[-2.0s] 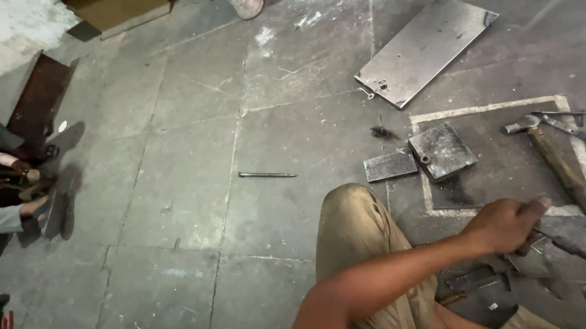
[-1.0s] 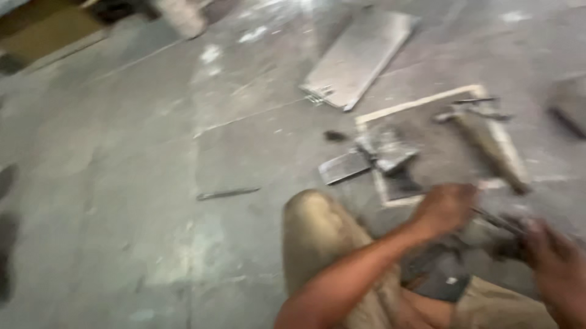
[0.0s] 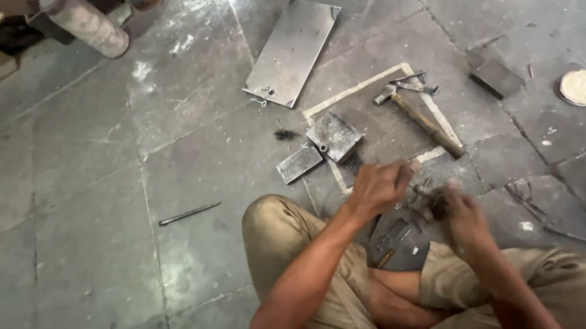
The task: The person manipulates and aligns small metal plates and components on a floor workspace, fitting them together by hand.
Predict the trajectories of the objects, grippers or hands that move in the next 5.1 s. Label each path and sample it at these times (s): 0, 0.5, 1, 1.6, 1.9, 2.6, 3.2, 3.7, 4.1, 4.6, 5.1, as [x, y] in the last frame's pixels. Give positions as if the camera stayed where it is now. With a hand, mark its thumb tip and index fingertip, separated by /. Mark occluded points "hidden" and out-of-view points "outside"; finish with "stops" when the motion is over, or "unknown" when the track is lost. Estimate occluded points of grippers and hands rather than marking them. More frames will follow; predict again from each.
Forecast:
T-handle tap wrench: [428, 195] [429, 191] [421, 185] [420, 182] [426, 188] [415, 189] [406, 177] [408, 183] [408, 180] [405, 189] [405, 184]
small flat metal bracket: [402, 175] [403, 193] [395, 190] [393, 189] [402, 175] [391, 175] [384, 180] [384, 176] [383, 178] [380, 189] [380, 182]
left hand: [411, 169]/[402, 183] [403, 160]/[401, 185] [396, 155]/[397, 184] [393, 154]/[396, 184] [409, 168]/[400, 182] [401, 172]/[397, 174] [385, 146]/[384, 170] [391, 146]/[381, 172] [389, 146]/[381, 171] [391, 150]/[383, 176] [391, 155]/[379, 180]
right hand: [452, 185]/[444, 185] [445, 204]/[443, 184] [443, 201]/[448, 171] [436, 213]/[441, 170] [434, 196]/[436, 182] [433, 183]/[425, 195] [421, 185]/[418, 167] [415, 200]/[410, 173] [420, 187]/[401, 179] [418, 197]/[396, 186] [416, 201]/[402, 188]

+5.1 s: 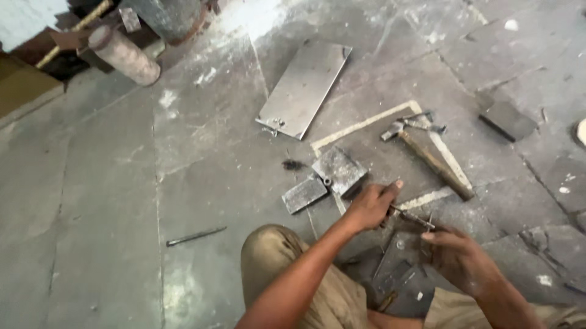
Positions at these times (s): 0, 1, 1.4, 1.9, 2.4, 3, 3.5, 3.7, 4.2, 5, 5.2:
T-handle tap wrench: [414, 218] [412, 224] [415, 231] [415, 226] [416, 221] [413, 226] [413, 228] [411, 233] [412, 243] [419, 250] [426, 265]
small flat metal bracket: [387, 214] [391, 221] [403, 215] [403, 210] [410, 214] [404, 220] [405, 219] [403, 220] [403, 229] [406, 233] [416, 238]
left hand: [399, 188]/[387, 212] [400, 193]/[389, 219] [416, 211]/[398, 217] [427, 227]/[410, 208] [426, 231]/[413, 214] [426, 234]/[412, 216] [427, 231]/[413, 214] [427, 232]/[411, 216] [426, 235]/[408, 224] [432, 246]/[416, 236] [438, 254]/[416, 233]
right hand: [424, 237]/[411, 222] [427, 231]/[417, 215] [416, 237]/[413, 221] [407, 239]/[413, 222] [407, 243]/[416, 222] [406, 245]/[412, 222] [410, 248]/[417, 226] [403, 246]/[412, 225] [404, 254]/[416, 233] [406, 264]/[413, 251] [411, 266]/[422, 256]

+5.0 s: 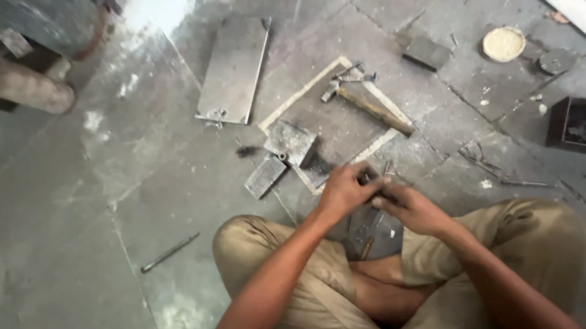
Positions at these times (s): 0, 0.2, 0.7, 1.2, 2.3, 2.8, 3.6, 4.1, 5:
T-handle tap wrench: [380, 189] [390, 201] [397, 199] [398, 192] [397, 187] [398, 189] [398, 187] [398, 192] [513, 108]
small flat metal bracket: [365, 177] [375, 181] [379, 187] [375, 174] [379, 173] [378, 175] [379, 177] [377, 178] [401, 166]
left hand: [389, 182]/[374, 178] [395, 187]/[374, 175] [403, 193]/[380, 183] [407, 183]/[385, 173] [404, 179]/[388, 176] [401, 180]/[382, 180] [402, 185]/[383, 182] [398, 180]/[381, 180] [365, 93]/[367, 84]
right hand: [373, 205]/[377, 193] [378, 206]/[386, 195] [385, 209]/[387, 196] [392, 199]/[392, 188] [393, 202]/[393, 189] [391, 204]/[398, 193] [390, 205]/[396, 186] [390, 207]/[397, 190] [496, 97]/[507, 88]

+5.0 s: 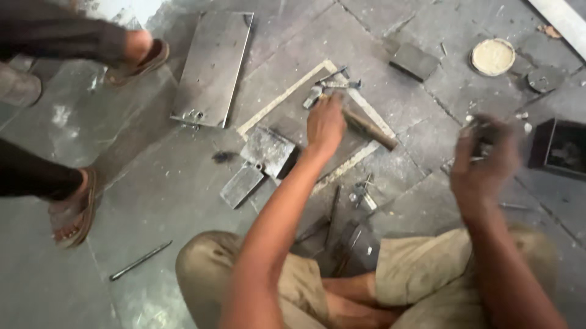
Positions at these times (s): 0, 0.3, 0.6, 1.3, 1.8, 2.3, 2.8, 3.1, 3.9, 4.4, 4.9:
T-handle tap wrench: [480, 142] [451, 152] [438, 161] [348, 210] [330, 211] [344, 215] [353, 222] [350, 212] [349, 213] [355, 207] [350, 201]
small flat metal bracket: [342, 85] [355, 97] [348, 137] [330, 214] [303, 213] [303, 214] [311, 210] [316, 218] [320, 210] [310, 193] [306, 189]
left hand: [337, 109]/[340, 99] [350, 92]/[351, 87] [341, 135]/[344, 135] [321, 189]/[350, 200] [294, 186]/[338, 178] [313, 193]/[322, 193] [321, 197]/[324, 199] [315, 182]/[322, 199] [327, 184]/[329, 202] [327, 183]/[324, 200] [321, 175]/[323, 196]
right hand: [464, 129]/[475, 121] [439, 153]/[448, 145] [423, 163]/[426, 153] [351, 239]/[340, 216] [333, 231]/[327, 214] [348, 219]/[355, 191] [365, 212]/[361, 199] [379, 206]/[379, 199] [384, 209]/[380, 189] [377, 200]/[369, 190] [372, 206]/[370, 189]

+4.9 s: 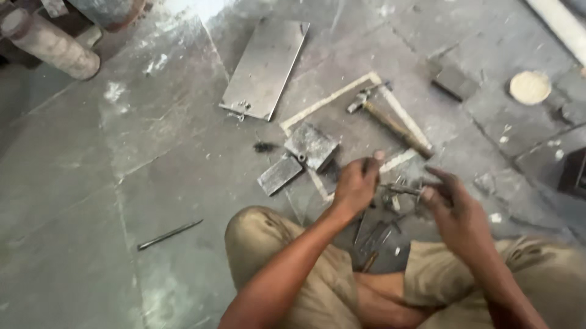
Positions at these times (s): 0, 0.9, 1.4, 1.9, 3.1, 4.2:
T-handle tap wrench: [403, 190] [399, 200] [402, 210] [390, 202] stops
small flat metal bracket: [368, 169] [379, 186] [388, 193] [372, 183] [365, 179] [377, 193]
left hand: [381, 160]/[375, 184] [393, 181]/[378, 181] [394, 186]/[379, 184] [385, 177]/[371, 183] [379, 167]/[369, 186] [380, 175]/[378, 186]
right hand: [425, 195]/[422, 182] [418, 184]/[403, 187] [418, 194]/[410, 194] [405, 196]/[388, 206] [408, 209]/[408, 190] [407, 206]/[409, 190]

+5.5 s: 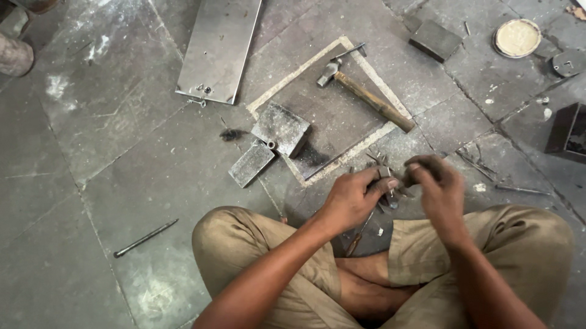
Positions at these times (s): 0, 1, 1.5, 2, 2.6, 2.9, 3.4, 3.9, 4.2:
T-handle tap wrench: [403, 181] [373, 166] [377, 170] [378, 170] [378, 175] [386, 188] [378, 182] [381, 175] [378, 172]
small flat metal bracket: [385, 176] [343, 169] [344, 157] [350, 164] [348, 174] [360, 168] [351, 162] [352, 159] [351, 175]
left hand: [388, 180]/[385, 182] [351, 144]/[349, 163] [358, 145]/[351, 162] [356, 146]/[352, 165] [354, 145]/[351, 173] [371, 157]/[360, 167] [362, 154]/[351, 166] [364, 155]/[356, 170] [355, 144]/[355, 169]
right hand: [413, 170]/[407, 167] [403, 186]/[404, 162] [398, 176]/[393, 158] [407, 177]/[403, 165] [393, 203]/[400, 168] [400, 174]/[391, 170] [396, 170]/[387, 169] [409, 175]/[402, 177] [400, 194]/[405, 163]

